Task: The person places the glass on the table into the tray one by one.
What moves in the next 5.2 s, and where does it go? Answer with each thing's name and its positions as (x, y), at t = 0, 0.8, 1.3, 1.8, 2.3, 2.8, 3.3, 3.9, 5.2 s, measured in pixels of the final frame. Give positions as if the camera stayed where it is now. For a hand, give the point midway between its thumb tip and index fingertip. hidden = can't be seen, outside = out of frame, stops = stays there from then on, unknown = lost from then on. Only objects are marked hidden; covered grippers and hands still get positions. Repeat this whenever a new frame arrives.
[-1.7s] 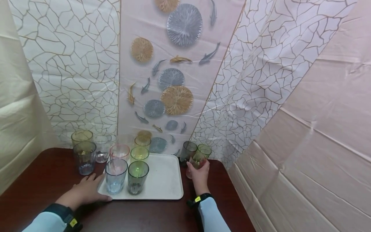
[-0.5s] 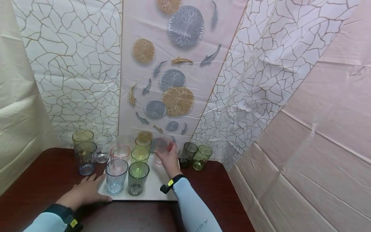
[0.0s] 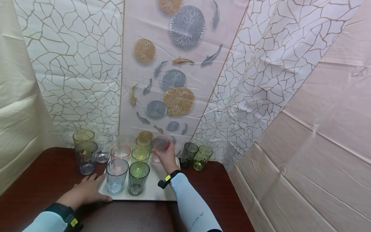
light green glass: (202, 158) (202, 158) (202, 158) (202, 158) (202, 158) (202, 157) (203, 159) (194, 163) (159, 163)
right hand: (164, 144) (163, 146) (171, 155) (182, 168) (205, 162) (210, 153) (210, 154) (201, 157) (164, 157)

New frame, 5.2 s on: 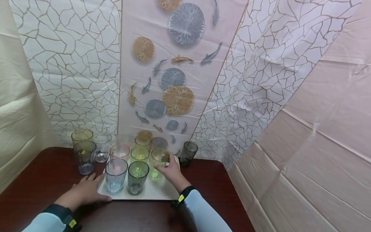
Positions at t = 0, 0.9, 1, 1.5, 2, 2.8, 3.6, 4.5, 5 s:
dark gray glass: (188, 154) (188, 154) (188, 154) (188, 154) (188, 154) (188, 154) (189, 162) (161, 177) (157, 179)
right hand: (164, 157) (162, 159) (162, 160) (174, 166) (191, 159) (193, 147) (193, 155) (166, 171) (161, 172)

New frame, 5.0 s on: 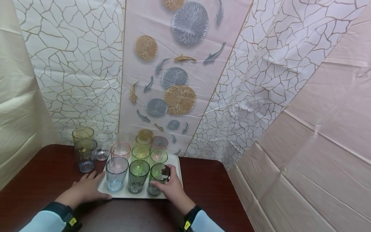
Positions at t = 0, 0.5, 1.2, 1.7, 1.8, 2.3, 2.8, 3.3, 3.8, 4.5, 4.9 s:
blue glass: (86, 155) (86, 155) (86, 155) (86, 155) (86, 155) (86, 155) (86, 156) (82, 162) (103, 184) (145, 196) (149, 198)
right hand: (162, 172) (162, 172) (170, 172) (182, 181) (184, 182) (186, 189) (184, 193) (185, 191) (178, 189) (154, 191) (156, 193)

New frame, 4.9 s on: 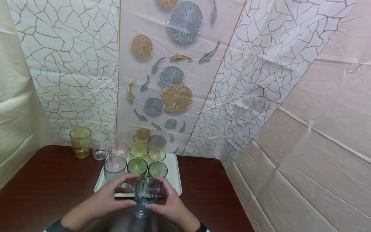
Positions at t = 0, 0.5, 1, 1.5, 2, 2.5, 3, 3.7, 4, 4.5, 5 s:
blue glass: (147, 196) (175, 195) (181, 172) (174, 150) stops
left hand: (142, 188) (106, 192) (91, 185) (91, 184) (90, 184) (90, 185) (90, 185) (89, 185) (89, 187) (78, 146) (84, 136)
right hand: (154, 191) (182, 188) (188, 166) (180, 145) (179, 142) (178, 144) (182, 145) (186, 178) (185, 186) stops

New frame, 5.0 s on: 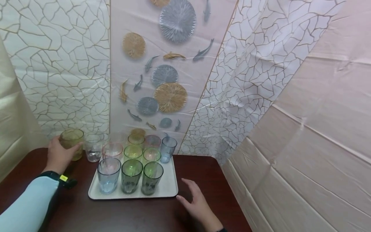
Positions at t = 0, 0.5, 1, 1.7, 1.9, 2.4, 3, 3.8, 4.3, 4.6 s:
yellow glass: (73, 144) (69, 147) (61, 164) (102, 194) (121, 198) (139, 202) (152, 202) (178, 177) (172, 159) (169, 159)
left hand: (75, 138) (71, 141) (64, 159) (105, 189) (124, 193) (143, 198) (122, 203) (93, 197) (90, 197) (89, 196)
right hand: (183, 185) (182, 185) (182, 184) (165, 193) (157, 194) (144, 199) (157, 197) (183, 172) (177, 154) (174, 154)

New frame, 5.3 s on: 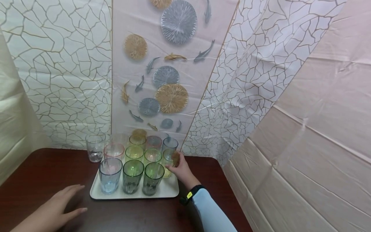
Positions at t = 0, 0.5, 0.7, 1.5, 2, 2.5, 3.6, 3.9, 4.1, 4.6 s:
clear glass: (95, 148) (95, 148) (95, 148) (95, 148) (95, 148) (95, 147) (75, 191) (103, 197) (123, 203) (143, 208)
left hand: (92, 197) (90, 196) (91, 195) (88, 191) (90, 146) (97, 139) (75, 183) (104, 191) (124, 197) (144, 202)
right hand: (175, 157) (179, 160) (182, 167) (182, 191) (179, 191) (182, 193) (185, 190) (175, 192) (164, 196) (149, 204)

